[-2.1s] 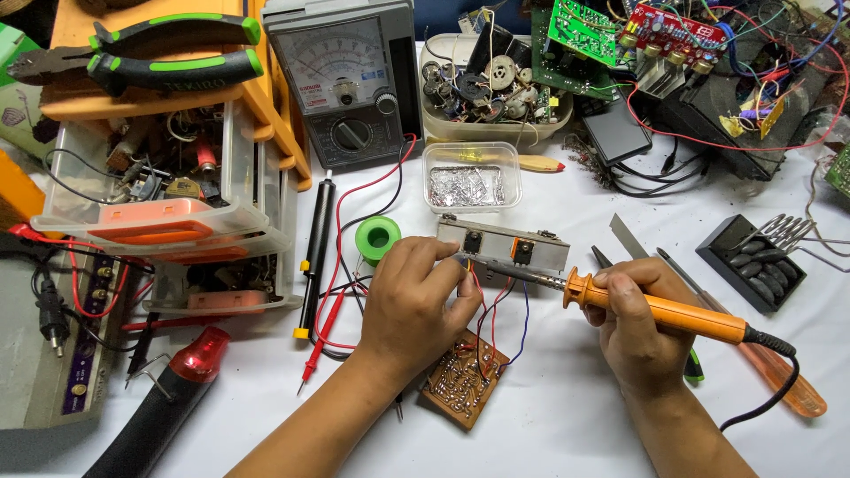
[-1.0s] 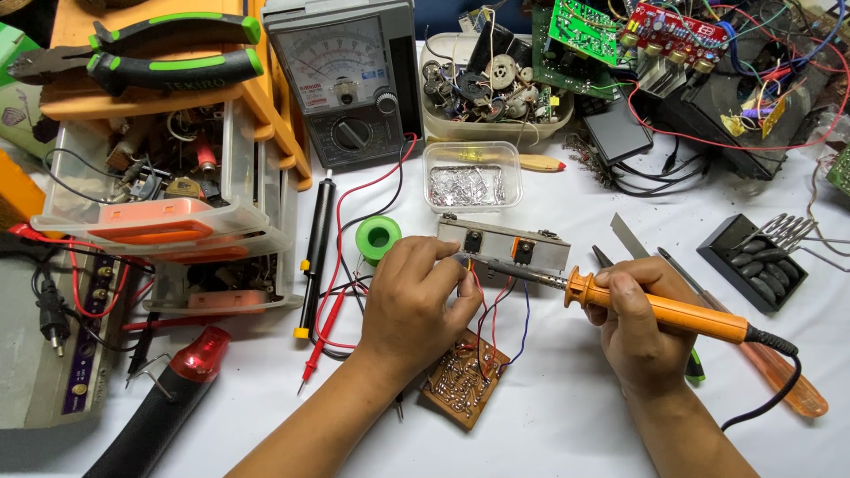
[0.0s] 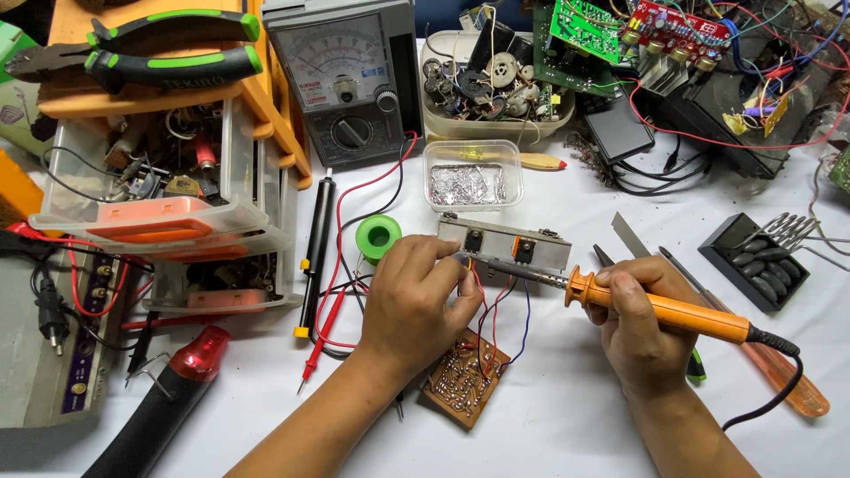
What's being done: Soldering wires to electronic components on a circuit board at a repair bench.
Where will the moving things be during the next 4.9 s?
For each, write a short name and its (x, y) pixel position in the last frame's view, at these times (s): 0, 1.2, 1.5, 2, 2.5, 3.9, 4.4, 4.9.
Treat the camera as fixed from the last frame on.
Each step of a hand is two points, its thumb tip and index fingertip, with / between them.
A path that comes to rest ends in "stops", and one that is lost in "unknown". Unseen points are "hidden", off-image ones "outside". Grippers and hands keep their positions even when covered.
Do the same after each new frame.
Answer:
orange soldering iron: (637, 305) (648, 305) (692, 304) (736, 302) (743, 304) (733, 303) (726, 301) (723, 302)
right hand: (622, 276)/(606, 286) (635, 280)/(614, 287) (681, 279)/(661, 285) (733, 278)/(711, 283) (743, 274)/(722, 278) (735, 277)/(711, 281) (732, 277)/(703, 281) (728, 279)/(697, 289)

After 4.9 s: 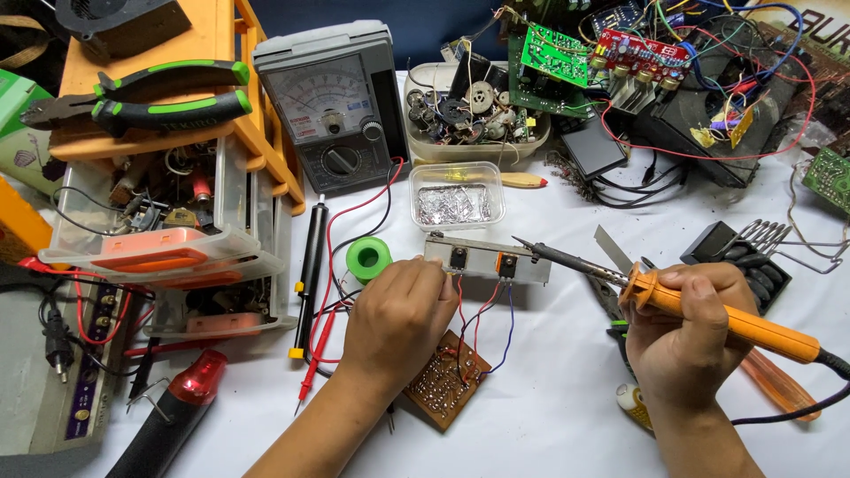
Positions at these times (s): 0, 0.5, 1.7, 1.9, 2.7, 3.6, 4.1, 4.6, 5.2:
orange soldering iron: (693, 308) (690, 308) (702, 302) (698, 301) (687, 302) (671, 304) (664, 308) (644, 309) (626, 317)
brown circuit board with wires: (444, 382) (440, 384) (444, 389) (459, 398) (476, 395) stops
left hand: (440, 273)/(428, 299) (440, 274)/(430, 297) (431, 328)/(423, 322) (452, 355)/(443, 345) (396, 285)/(402, 284) (398, 277)/(402, 278) (429, 281)/(426, 278) (420, 284)/(420, 282) (427, 295)/(427, 292)
right hand: (695, 286)/(669, 296) (692, 285)/(668, 292) (701, 276)/(678, 285) (698, 275)/(675, 284) (688, 275)/(667, 283) (670, 278)/(650, 286) (660, 282)/(637, 292) (636, 282)/(616, 292) (615, 292)/(597, 304)

